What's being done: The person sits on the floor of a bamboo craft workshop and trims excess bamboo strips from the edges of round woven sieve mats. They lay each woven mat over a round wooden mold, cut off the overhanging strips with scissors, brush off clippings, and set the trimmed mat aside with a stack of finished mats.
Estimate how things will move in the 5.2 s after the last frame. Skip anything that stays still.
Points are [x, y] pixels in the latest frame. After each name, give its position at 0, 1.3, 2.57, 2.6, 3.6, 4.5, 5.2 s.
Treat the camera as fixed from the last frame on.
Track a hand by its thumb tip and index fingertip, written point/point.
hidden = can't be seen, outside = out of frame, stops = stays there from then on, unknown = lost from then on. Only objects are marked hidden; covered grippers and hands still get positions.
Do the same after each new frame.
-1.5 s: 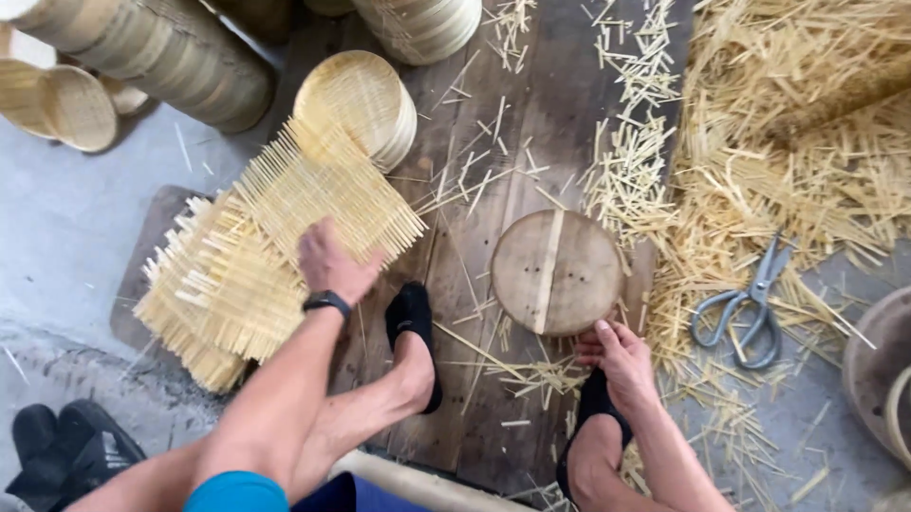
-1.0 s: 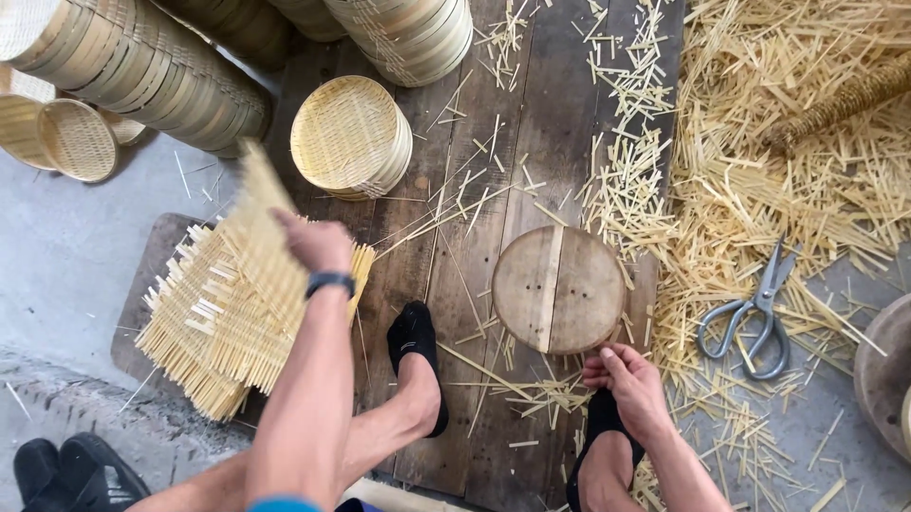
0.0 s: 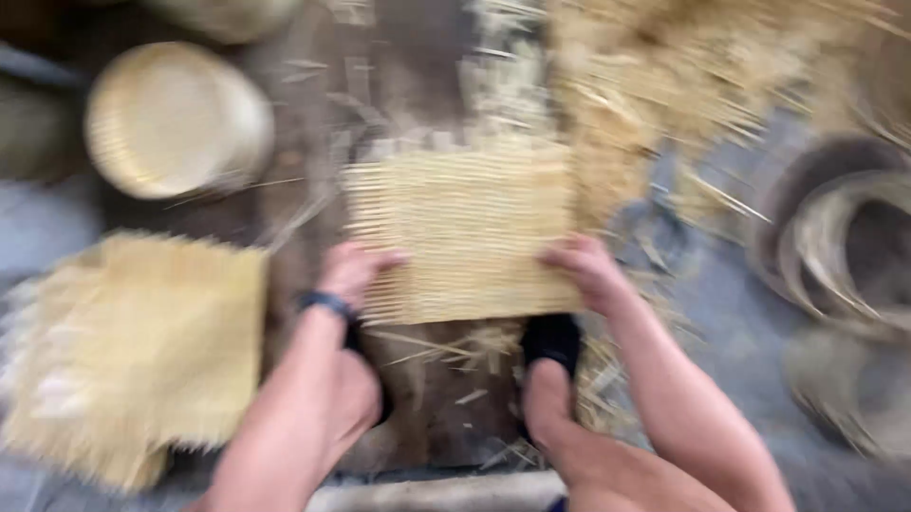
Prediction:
woven bamboo mat: [461, 233] [438, 255] [438, 255] [438, 255] [438, 255] [438, 225] [447, 229]
thin bamboo hoop: hidden [621, 437] [455, 245] [455, 244] [465, 244] [467, 248] [470, 258]
left hand: [404, 258]/[396, 247] [520, 252]/[538, 283] [352, 234]/[373, 223] [362, 235]/[378, 227] [400, 238]/[394, 237] [456, 186]/[456, 174] [455, 193]/[458, 190]
right hand: [541, 257]/[540, 251] [569, 300]/[556, 285] [531, 238]/[537, 228] [531, 238]/[537, 226] [527, 229]/[537, 218] [436, 320]/[429, 256] [455, 283]/[446, 239]

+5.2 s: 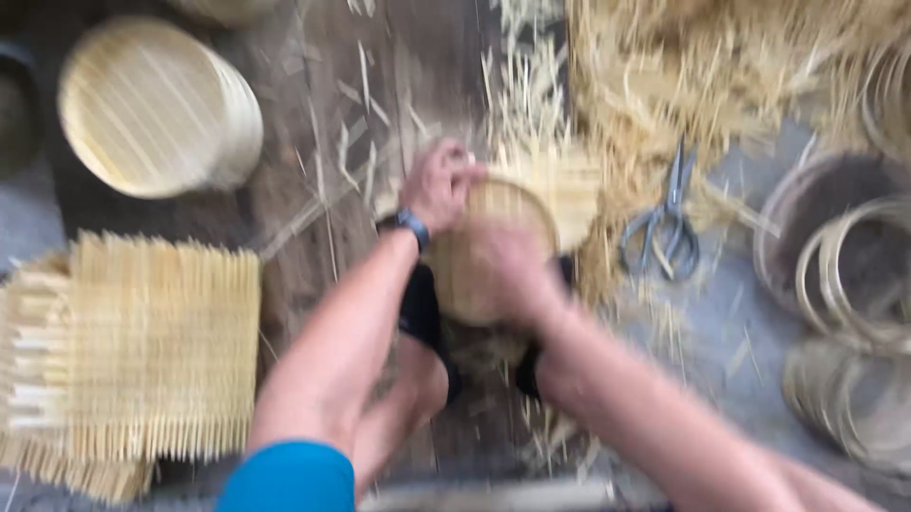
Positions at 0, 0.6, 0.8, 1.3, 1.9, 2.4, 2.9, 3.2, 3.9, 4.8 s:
woven bamboo mat: [494, 235] [495, 244] [509, 229] [542, 211] [553, 221] [539, 201] [553, 216] [533, 219] [541, 228] [538, 217]
metal scissors: [668, 220] [668, 220] [668, 220] [668, 220] [686, 228] [686, 243] [691, 263] [652, 261] [615, 211] [614, 199]
thin bamboo hoop: [492, 250] [492, 252] [500, 234] [519, 198] [519, 223] [510, 210] [523, 216] [518, 216] [527, 224] [530, 224]
left hand: [477, 174]/[479, 171] [462, 177]/[454, 190] [443, 152]/[453, 173] [510, 200]/[487, 185] [558, 247]/[504, 184] [550, 242]/[505, 178] [546, 263]/[538, 200] [536, 280]/[547, 217] [537, 259]/[541, 181] [512, 253]/[524, 182]
right hand: [476, 279]/[467, 229] [546, 166]/[525, 175] [583, 156]/[545, 163] [703, 186]/[703, 191] [661, 258]/[667, 253] [693, 269]/[698, 263] [668, 280]/[681, 291] [637, 284]/[668, 266] [630, 217]/[654, 220] [641, 218]/[660, 212]

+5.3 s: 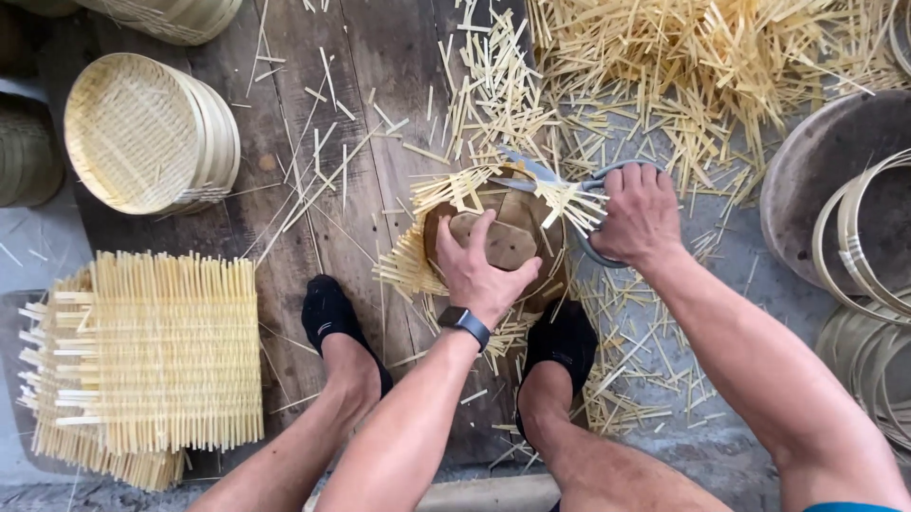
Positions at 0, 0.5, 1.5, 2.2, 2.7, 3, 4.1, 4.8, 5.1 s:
woven bamboo mat: [487, 235] [484, 240] [491, 246] [484, 252] [479, 255] [483, 257] [492, 259] [486, 241] [480, 237]
round wooden mold: [494, 239] [491, 248] [491, 250] [484, 252] [479, 255] [485, 257] [493, 261] [487, 245] [481, 245]
metal scissors: [572, 196] [578, 205] [563, 206] [566, 215] [598, 184] [656, 182] [673, 200] stops
thin bamboo hoop: [494, 239] [489, 247] [491, 250] [484, 252] [479, 255] [483, 257] [493, 261] [487, 245] [480, 245]
left hand: [535, 267]/[485, 213] [518, 288]/[493, 218] [498, 268]/[484, 198] [508, 293]/[517, 234] [493, 308]/[513, 267] [485, 203]/[451, 139] [427, 245]/[423, 242] [462, 295]/[465, 290] [445, 286]/[448, 281]
right hand: [601, 215]/[628, 188] [620, 220]/[628, 205] [587, 216]/[617, 192] [598, 226]/[625, 205] [612, 210]/[633, 220] [628, 234]/[691, 211] [551, 268]/[563, 276] [548, 265]/[552, 272] [546, 272]/[556, 272]

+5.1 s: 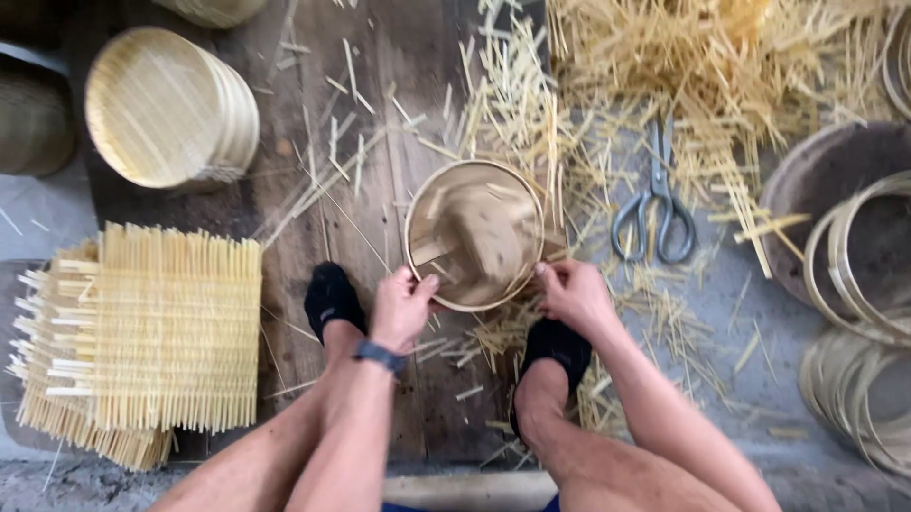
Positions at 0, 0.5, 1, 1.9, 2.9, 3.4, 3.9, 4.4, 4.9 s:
woven bamboo mat: [474, 235] [471, 243] [408, 117] [170, 117] stops
woven bamboo mat: [175, 330] [175, 330] [175, 330] [142, 336] [431, 250] [450, 235] [460, 240] [402, 270] [402, 270]
round wooden mold: [475, 235] [519, 272] [567, 277] [440, 263] hidden hidden hidden hidden hidden
thin bamboo hoop: [474, 235] [468, 243] [404, 116] hidden hidden hidden hidden hidden hidden
thin bamboo hoop: hidden hidden hidden hidden hidden hidden outside [501, 155] [450, 281]
left hand: [437, 276]/[441, 272] [438, 249]/[441, 220] [380, 190]/[393, 193] [253, 329]/[178, 295] [426, 314]/[423, 280] [395, 258]/[392, 245] [397, 257]/[358, 228] [408, 204]/[459, 212] [329, 205]/[337, 234]
right hand: [536, 267]/[546, 268] [527, 280]/[542, 248] [600, 286]/[590, 261] [520, 274]/[511, 265] [516, 251]/[520, 234] [546, 244]/[562, 229] [900, 322]/[903, 315] [580, 305]/[576, 279] [548, 201]/[569, 249]

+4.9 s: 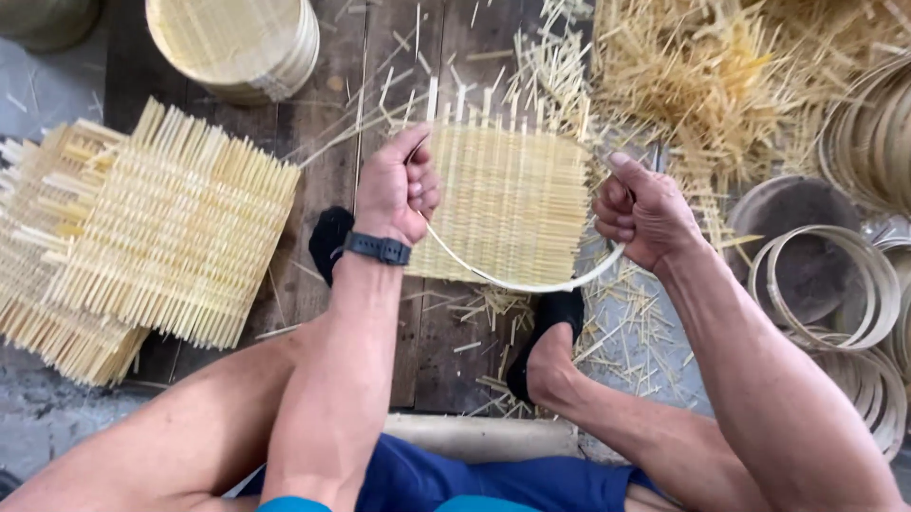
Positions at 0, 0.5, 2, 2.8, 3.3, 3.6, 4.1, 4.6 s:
woven bamboo mat: [495, 199] [495, 199] [495, 199] [488, 156] [489, 175] [493, 184] [518, 149] [548, 153]
thin bamboo hoop: [520, 213] [484, 203] [487, 208] [488, 203] [481, 217] [483, 211] [496, 171] [500, 185]
left hand: [421, 128]/[420, 157] [414, 188]/[411, 180] [420, 201]/[413, 196] [487, 138]/[483, 143] [474, 144]/[465, 154] [476, 142]/[458, 158] [500, 162]/[451, 155] [510, 206]/[468, 165]
right hand: [618, 153]/[626, 195] [552, 199]/[557, 189] [551, 211]/[559, 202] [502, 174]/[500, 147] [519, 145]/[509, 157] [528, 152]/[524, 170] [670, 148]/[665, 151] [620, 229]/[646, 217]

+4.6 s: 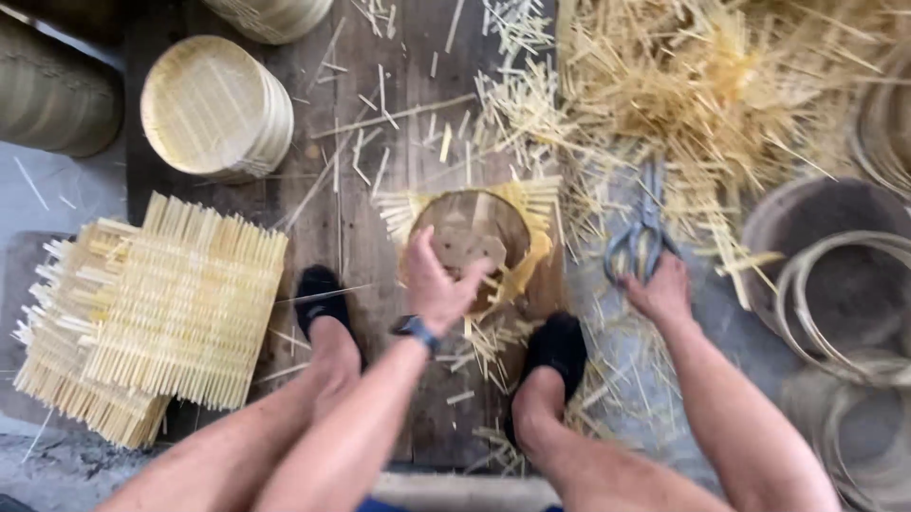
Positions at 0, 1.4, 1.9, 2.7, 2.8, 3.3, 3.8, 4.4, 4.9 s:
woven bamboo mat: [470, 249] [491, 263] [495, 252] [496, 258] [494, 261] [494, 258] [501, 261] [496, 266] [489, 266]
round wooden mold: [468, 246] [496, 252] [505, 255] [502, 265] [503, 264] [501, 261] [502, 266] [496, 269] [489, 266]
metal scissors: [645, 230] [588, 238] [580, 228] [578, 239] [579, 241] [570, 245] [588, 249] [577, 246] [578, 250]
thin bamboo hoop: [468, 249] [494, 252] [502, 255] [502, 265] [502, 264] [500, 261] [500, 266] [496, 269] [489, 266]
left hand: [481, 269]/[434, 231] [502, 282]/[504, 209] [491, 278]/[499, 221] [522, 296]/[526, 256] [518, 304]/[527, 261] [523, 274]/[460, 223] [510, 291]/[491, 220] [500, 299]/[512, 234] [481, 298]/[516, 258]
right hand: [626, 272]/[658, 257] [613, 241]/[630, 249] [589, 243]/[620, 231] [602, 254]/[623, 243] [612, 255]/[621, 243] [598, 257]/[613, 241] [609, 258]/[619, 243] [597, 258]/[615, 259] [600, 261]/[616, 253]

